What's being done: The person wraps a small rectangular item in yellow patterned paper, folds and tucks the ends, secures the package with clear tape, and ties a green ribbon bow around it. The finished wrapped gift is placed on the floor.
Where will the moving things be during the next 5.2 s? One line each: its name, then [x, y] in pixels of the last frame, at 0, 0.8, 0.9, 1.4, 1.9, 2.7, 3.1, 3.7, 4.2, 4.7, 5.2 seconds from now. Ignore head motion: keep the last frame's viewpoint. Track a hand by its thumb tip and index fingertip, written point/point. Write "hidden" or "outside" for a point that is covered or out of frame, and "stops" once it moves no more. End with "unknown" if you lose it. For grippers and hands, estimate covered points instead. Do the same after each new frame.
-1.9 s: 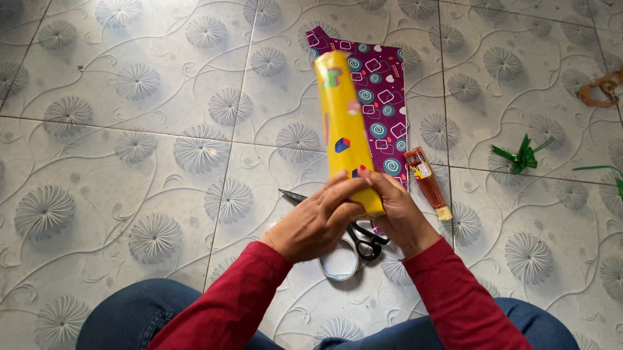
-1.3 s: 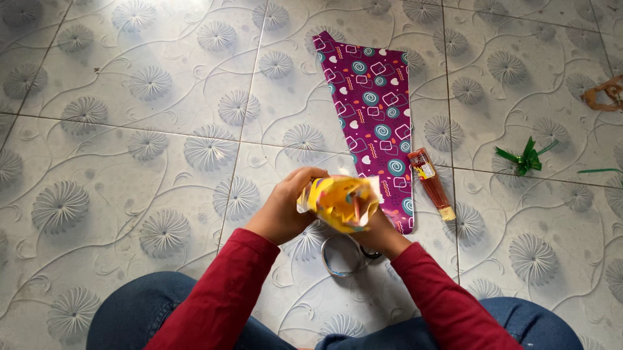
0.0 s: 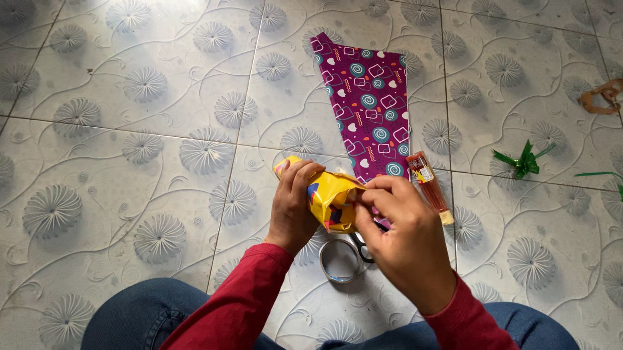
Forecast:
gift wrapped in yellow patterned paper: [323, 192] [321, 191] [321, 191] [320, 186] [321, 188] [329, 197] [329, 182] [335, 165] [328, 167] [324, 171] [324, 165]
left hand: [326, 195]/[319, 167] [319, 193]/[318, 170] [318, 191]/[318, 171] [321, 188]/[311, 166] [327, 190]/[318, 170] [336, 203]/[327, 170] [340, 203]/[314, 160] [345, 201]/[332, 165] [324, 184]/[319, 149] [312, 178]/[311, 160] [309, 173]/[314, 157]
right hand: [359, 209]/[361, 197] [356, 207]/[356, 201] [349, 203]/[354, 209] [346, 222]/[348, 215] [348, 238]/[345, 226] [353, 241]/[363, 224] [335, 225]/[345, 211] [332, 189]/[360, 169] [336, 195]/[334, 166] [332, 182]/[335, 169] [335, 171]/[340, 165]

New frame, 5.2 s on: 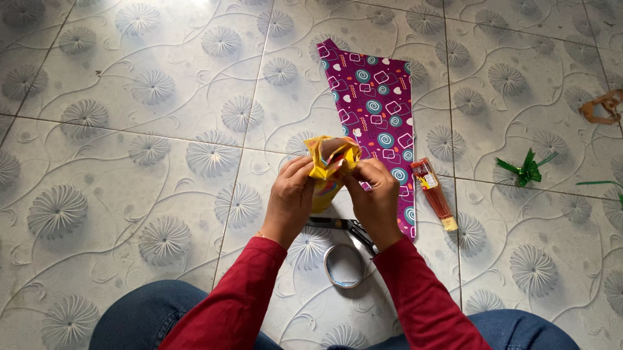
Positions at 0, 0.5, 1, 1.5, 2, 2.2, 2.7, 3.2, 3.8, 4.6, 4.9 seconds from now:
gift wrapped in yellow patterned paper: [329, 168] [323, 159] [308, 153] [328, 169] [326, 158] [331, 162] [323, 185] [336, 165] [330, 177] stops
left hand: [314, 176]/[319, 160] [329, 187]/[331, 171] [315, 184]/[317, 159] [334, 192]/[334, 170] [335, 189]/[333, 174] [338, 187]/[340, 174] [335, 193]/[323, 157] [342, 185]/[331, 163] [323, 183]/[330, 163] [325, 183]/[315, 178] [325, 183]/[315, 177]
right hand: [340, 174]/[345, 168] [342, 184]/[336, 168] [313, 191]/[310, 173] [307, 183]/[324, 159] [296, 163]/[324, 131] [304, 171]/[310, 153] [334, 124]/[331, 159] [320, 191]/[327, 161] [336, 176]/[335, 172] [333, 187]/[338, 166] [326, 184]/[335, 165]

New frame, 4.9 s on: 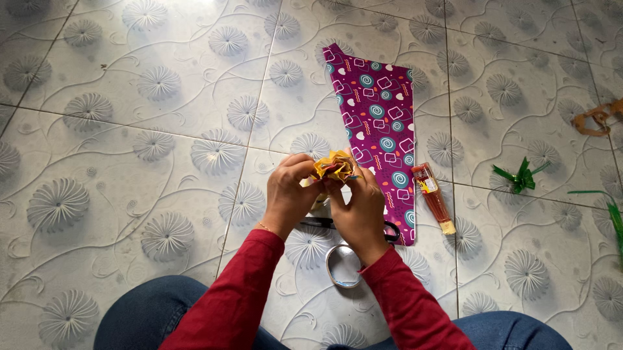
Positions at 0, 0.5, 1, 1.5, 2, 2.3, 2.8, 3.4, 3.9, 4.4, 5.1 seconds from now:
gift wrapped in yellow patterned paper: [331, 172] [332, 177] [337, 173] [332, 175] [330, 176] [325, 176] [322, 166] [337, 164] [334, 164] [336, 160] [334, 158]
left hand: [326, 181]/[316, 175] [328, 184]/[322, 178] [333, 183]/[330, 169] [338, 182]/[332, 170] [342, 180]/[328, 170] [335, 176]/[327, 169] [329, 170]/[322, 165] [335, 173]/[328, 173] [338, 172]/[328, 172] [339, 173]/[323, 174] [328, 164]/[324, 166]
right hand: [328, 181]/[337, 164] [327, 181]/[328, 159] [321, 180]/[332, 162] [338, 162]/[331, 140] [331, 156]/[342, 138] [327, 167]/[337, 153] [315, 173]/[338, 161] [345, 161]/[352, 159] [339, 168]/[347, 159] [370, 126]/[372, 118] [315, 164]/[338, 132]

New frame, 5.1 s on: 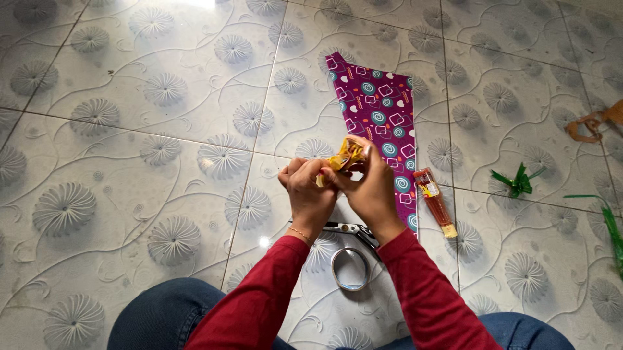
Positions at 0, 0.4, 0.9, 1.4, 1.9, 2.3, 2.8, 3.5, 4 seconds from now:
left hand: [334, 168]/[331, 170] [341, 173]/[337, 174] [343, 174]/[333, 173] [335, 175]/[323, 157] [338, 173]/[337, 156] [332, 171]/[338, 158] [336, 174]/[339, 163] [333, 167]/[325, 139] [344, 183]/[310, 140]
right hand: [324, 167]/[346, 136] [338, 153]/[344, 145] [339, 159]/[350, 123] [333, 167]/[341, 159] [337, 167]/[335, 135] [337, 151]/[343, 144] [346, 149]/[341, 143] [351, 149]/[344, 134] [355, 160]/[349, 149]

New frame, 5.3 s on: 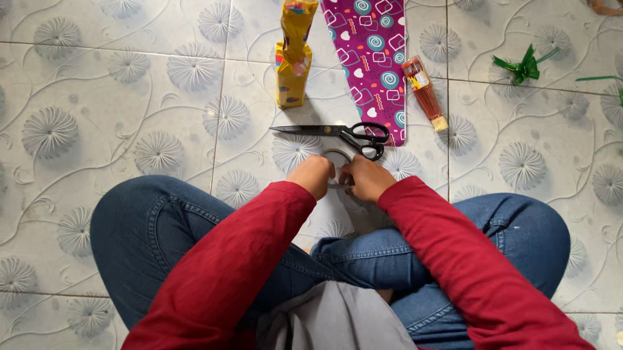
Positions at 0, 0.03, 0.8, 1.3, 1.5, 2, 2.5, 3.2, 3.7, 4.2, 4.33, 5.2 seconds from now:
roll of clear tape: [336, 168] [335, 168] [344, 151] [342, 143] [343, 143] [340, 144] [340, 143] [340, 144] [341, 145] [338, 138] stops
left hand: [318, 182]/[332, 177] [319, 184]/[330, 178] [335, 137]/[341, 145] [321, 125]/[331, 135] [319, 129]/[332, 133] [326, 128]/[334, 136] [338, 134]/[335, 135] [337, 137]/[335, 138] [338, 138]/[335, 138] [343, 147]/[341, 140] [347, 149]/[343, 141] [350, 151]/[351, 142]
right hand: [350, 193]/[345, 183] [349, 191]/[344, 183] [354, 143]/[347, 150] [371, 144]/[356, 136] [368, 143]/[356, 135] [365, 143]/[356, 140] [355, 144]/[356, 145] [353, 144]/[358, 148] [352, 143]/[356, 150] [356, 133]/[358, 129] [355, 135]/[355, 131] [358, 135]/[360, 136]

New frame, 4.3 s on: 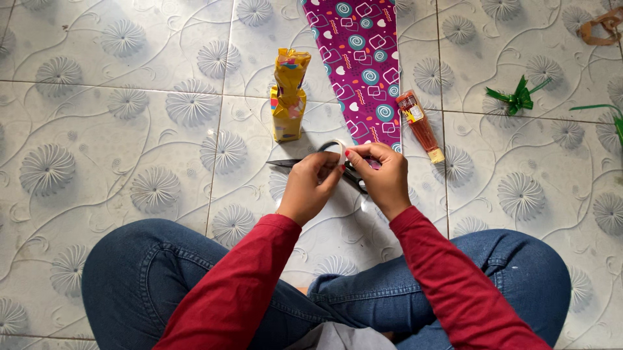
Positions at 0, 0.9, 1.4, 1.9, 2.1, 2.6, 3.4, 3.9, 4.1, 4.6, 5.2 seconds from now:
roll of clear tape: [331, 157] [332, 154] [331, 153] [333, 153] [333, 153] [330, 151] [325, 159] [327, 161] [325, 170] [236, 151] [218, 106]
left hand: [342, 168]/[338, 159] [345, 169]/[345, 161] [345, 167]/[344, 159] [346, 169]/[347, 161] [345, 170]/[346, 161] [344, 167]/[344, 157] [339, 170]/[339, 163] [343, 172]/[338, 157] [347, 194]/[327, 142] [271, 164]/[269, 122] [258, 107]/[256, 108]
right hand: [349, 153]/[350, 150] [353, 153]/[355, 154] [351, 153]/[353, 150] [355, 151]/[357, 151] [356, 151]/[358, 153] [354, 153]/[355, 148] [352, 162]/[352, 161] [349, 161]/[356, 158] [347, 166]/[347, 158] [316, 146]/[320, 148] [309, 112]/[314, 110]

